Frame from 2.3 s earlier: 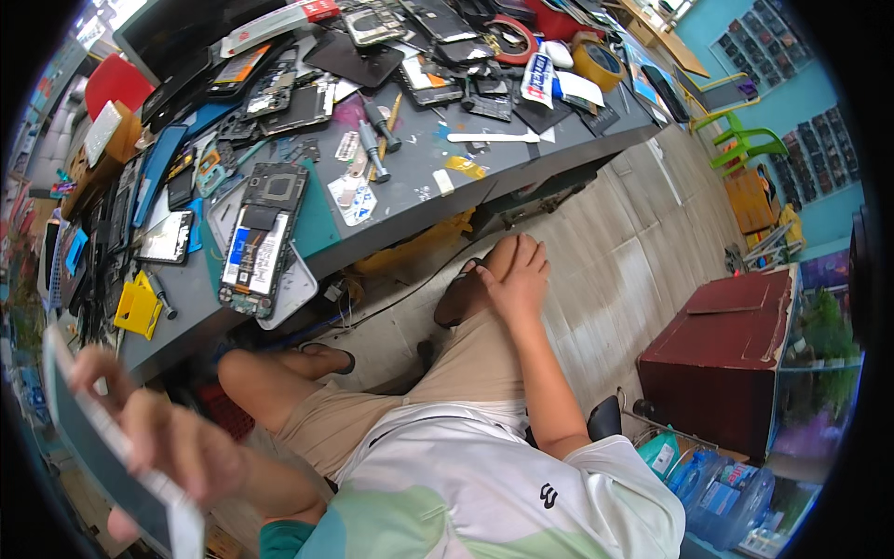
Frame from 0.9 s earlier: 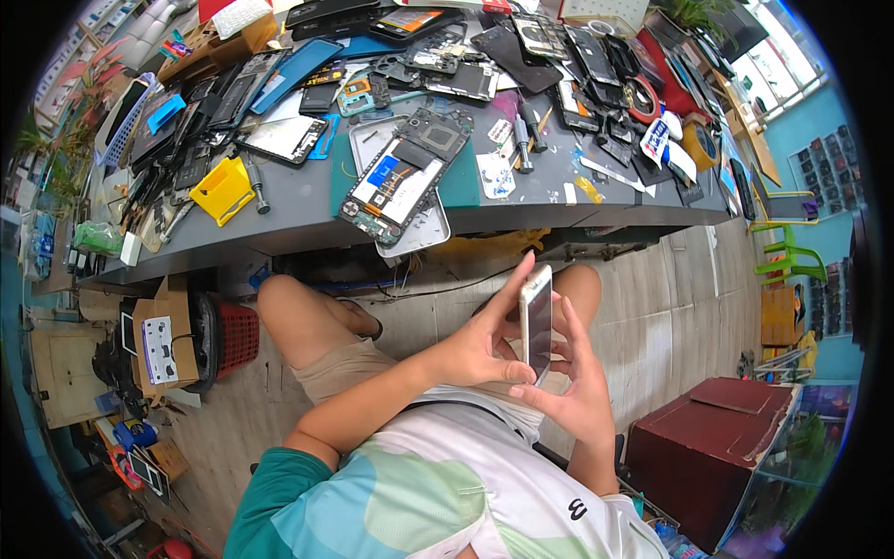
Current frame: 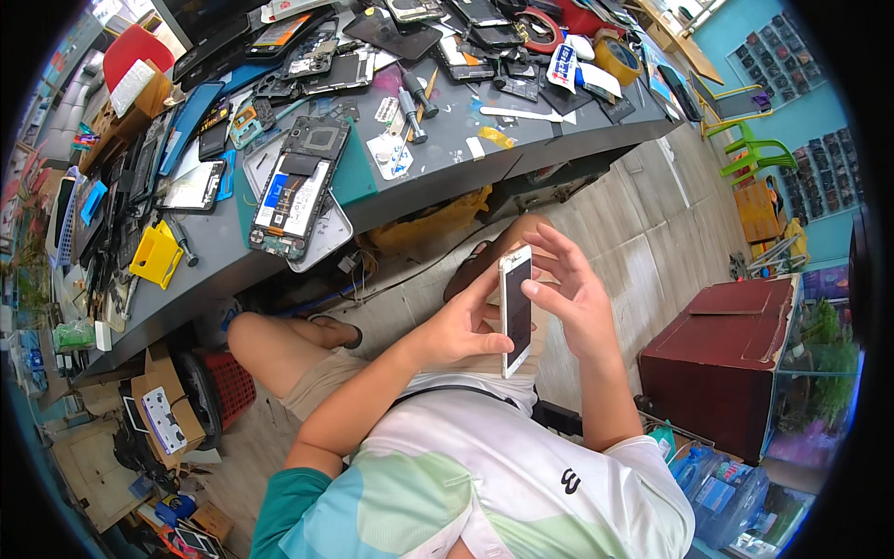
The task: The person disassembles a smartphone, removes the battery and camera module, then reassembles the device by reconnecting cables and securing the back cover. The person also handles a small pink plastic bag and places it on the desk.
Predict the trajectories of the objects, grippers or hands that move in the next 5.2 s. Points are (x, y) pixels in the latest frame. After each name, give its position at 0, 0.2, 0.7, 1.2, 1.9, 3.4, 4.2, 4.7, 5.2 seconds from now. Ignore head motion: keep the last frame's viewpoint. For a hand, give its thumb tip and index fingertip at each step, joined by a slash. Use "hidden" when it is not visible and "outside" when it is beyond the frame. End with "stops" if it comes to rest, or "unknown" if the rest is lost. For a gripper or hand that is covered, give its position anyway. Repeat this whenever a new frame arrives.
white smartphone: (517, 310) (523, 313) (523, 312) (519, 314) (516, 312) (660, 113) (659, 65) (648, 75) (652, 71)
right hand: (524, 287)/(539, 226) (518, 288)/(532, 227) (531, 286)/(538, 233) (523, 284)/(532, 231) (525, 281)/(531, 233) (650, 137)/(685, 119) (644, 62)/(680, 66) (627, 44)/(665, 58) (645, 50)/(685, 68)

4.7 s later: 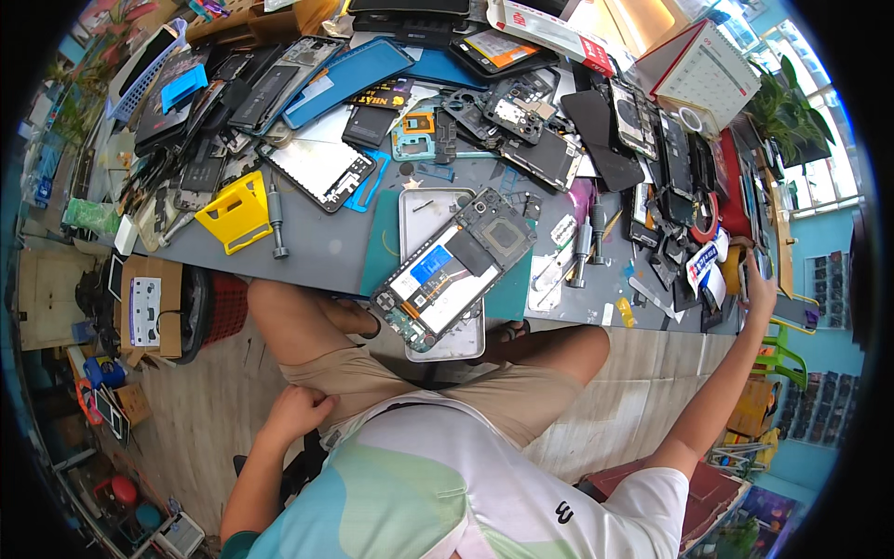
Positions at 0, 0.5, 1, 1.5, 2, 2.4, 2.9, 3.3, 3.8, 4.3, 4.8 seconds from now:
white-backed display panel: (319, 168) (319, 168) (319, 168) (319, 168) (319, 168) (318, 158) (306, 134) (320, 164) stops
left hand: (335, 400)/(320, 410) (343, 399)/(329, 402) (423, 364)/(438, 349) (358, 322)/(342, 284) (325, 241)/(323, 206) (334, 218)/(326, 192) (319, 183)/(300, 163) (330, 221)/(322, 203) (319, 229)/(321, 210) (382, 232)/(387, 201) (363, 248)/(368, 224)
right hand: (748, 248)/(765, 272) (758, 264)/(774, 290) (601, 351)/(624, 313) (527, 317)/(556, 279) (567, 290)/(585, 268) (574, 291)/(582, 271) (571, 289)/(579, 270) (567, 288)/(571, 269) (581, 268)/(598, 240) (541, 151)/(544, 126) (528, 161)/(531, 128)

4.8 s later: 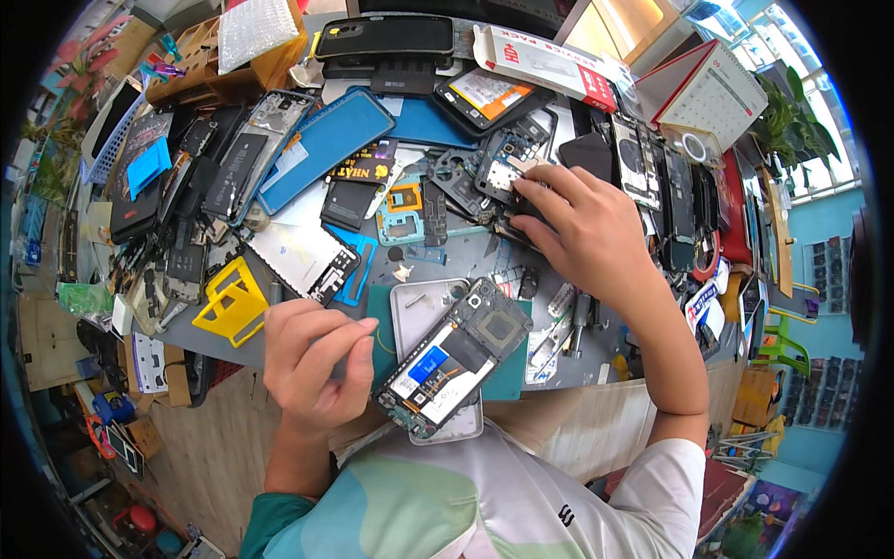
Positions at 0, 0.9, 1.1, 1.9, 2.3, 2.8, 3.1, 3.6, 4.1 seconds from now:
small circuit board: (506, 176) (535, 144) (548, 125) (519, 66) (436, 30) (431, 35) (431, 35) hidden hidden
red and white service pack box: (545, 66) (545, 66) (545, 66) (545, 66) (545, 66) (534, 60) (542, 53) (433, 11) (397, 66)
right hand: (523, 224)/(526, 189) (550, 160)/(553, 137) (563, 136)/(567, 113) (548, 71)/(540, 51) (457, 24)/(456, 14) (557, 83)/(532, 24) (573, 99)/(557, 34) (465, 58)/outside (460, 38)/(469, 15)

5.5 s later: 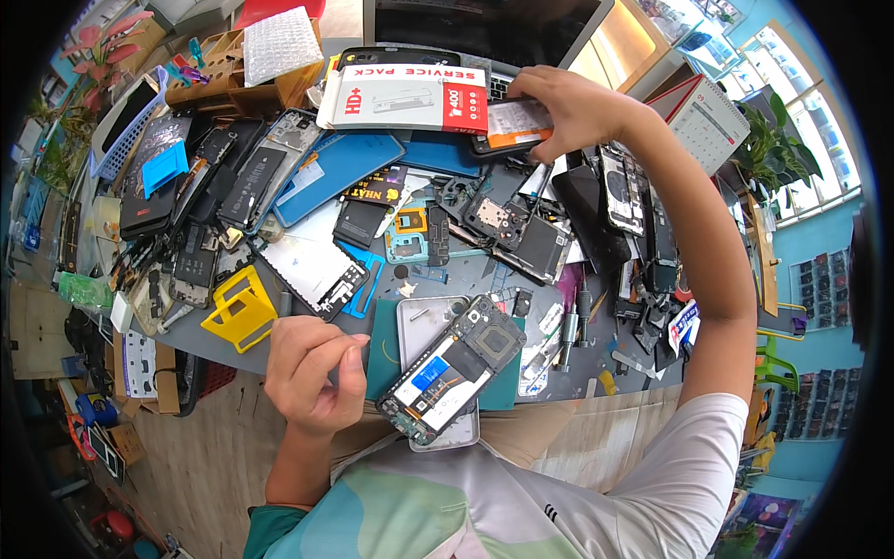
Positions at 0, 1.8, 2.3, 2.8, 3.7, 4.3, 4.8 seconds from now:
black phone midframe: (503, 207) (497, 208) (547, 126) (538, 106) (551, 122) stops
right hand: (542, 149)/(516, 94) (562, 222)/(555, 210) (595, 156)/(595, 144) (565, 135)/(567, 127) (540, 202)/(544, 186) (528, 274)/(536, 264) (531, 273)/(534, 265)

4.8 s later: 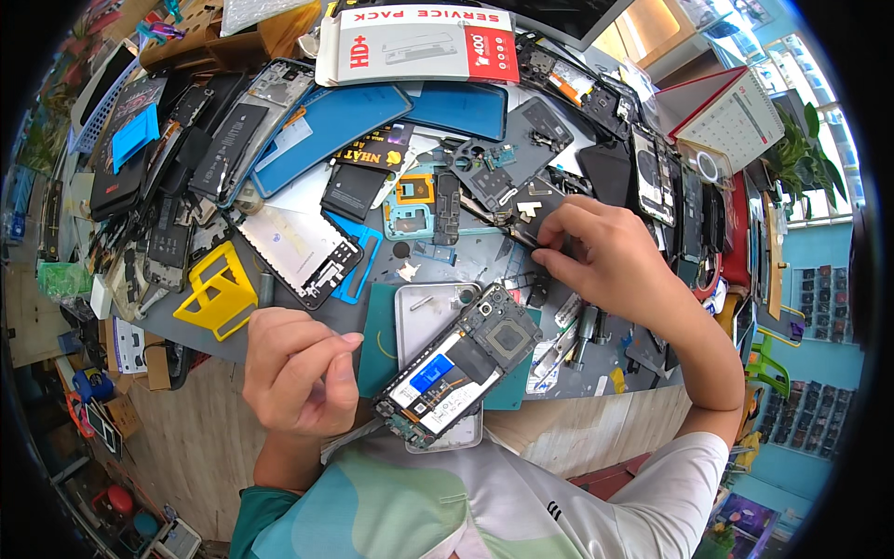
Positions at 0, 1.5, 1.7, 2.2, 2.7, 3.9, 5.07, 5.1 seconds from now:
black phone screen with grey back: (534, 212) (534, 212) (534, 212) (534, 212) (534, 212) (539, 231) (604, 167) (610, 161)
grey phone inner cover: (510, 152) (510, 152) (510, 152) (509, 155) (494, 130) stops
right hand: (549, 257)/(554, 247) (547, 96)/(543, 86) (556, 151)/(553, 136) (546, 196)/(533, 173) (550, 170)/(527, 135) (558, 267)/(519, 197) (639, 155)/(602, 117) (643, 152)/(606, 113)

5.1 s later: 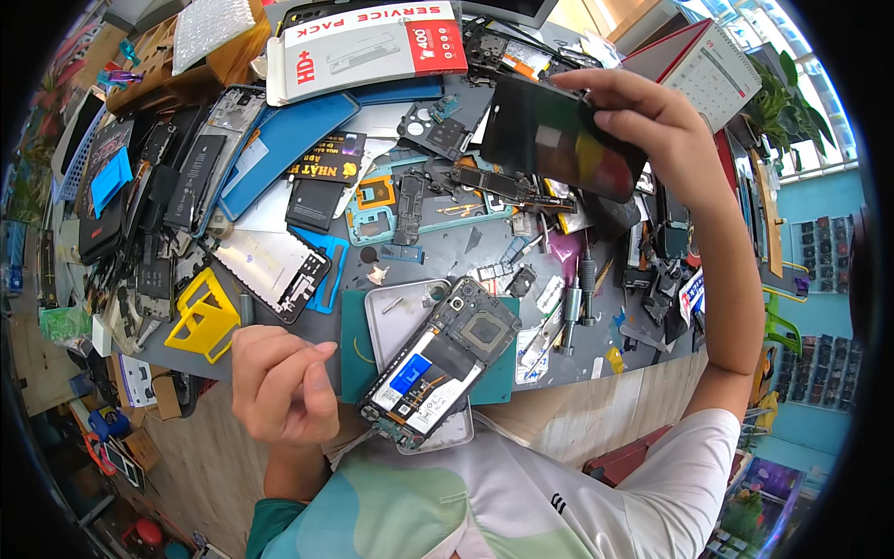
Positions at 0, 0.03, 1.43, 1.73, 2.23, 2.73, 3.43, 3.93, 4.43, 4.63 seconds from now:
black phone screen with grey back: (562, 138) (567, 131) (530, 231) (295, 160) (147, 178) (161, 185) stops
narrow black phone component: (493, 182) (493, 182) hidden hidden hidden hidden (491, 177) (526, 121) (519, 112) (519, 112)
left hand: (318, 362)/(317, 347) (317, 361)/(317, 345) (338, 343)/(339, 340) (343, 344)/(339, 341) (354, 348)/(343, 348) (351, 348)/(342, 345) (324, 363)/(326, 347) (326, 367)/(326, 351) (324, 374)/(325, 354) (321, 375)/(324, 353)
right hand: (604, 122)/(560, 88) (608, 117)/(564, 83) (570, 257)/(567, 253) (377, 159)/(335, 147) (174, 181)/(154, 177) (203, 152)/(170, 139) (514, 194)/(519, 167) (541, 132)/(563, 130) (536, 216)/(536, 182) (536, 221)/(538, 187)

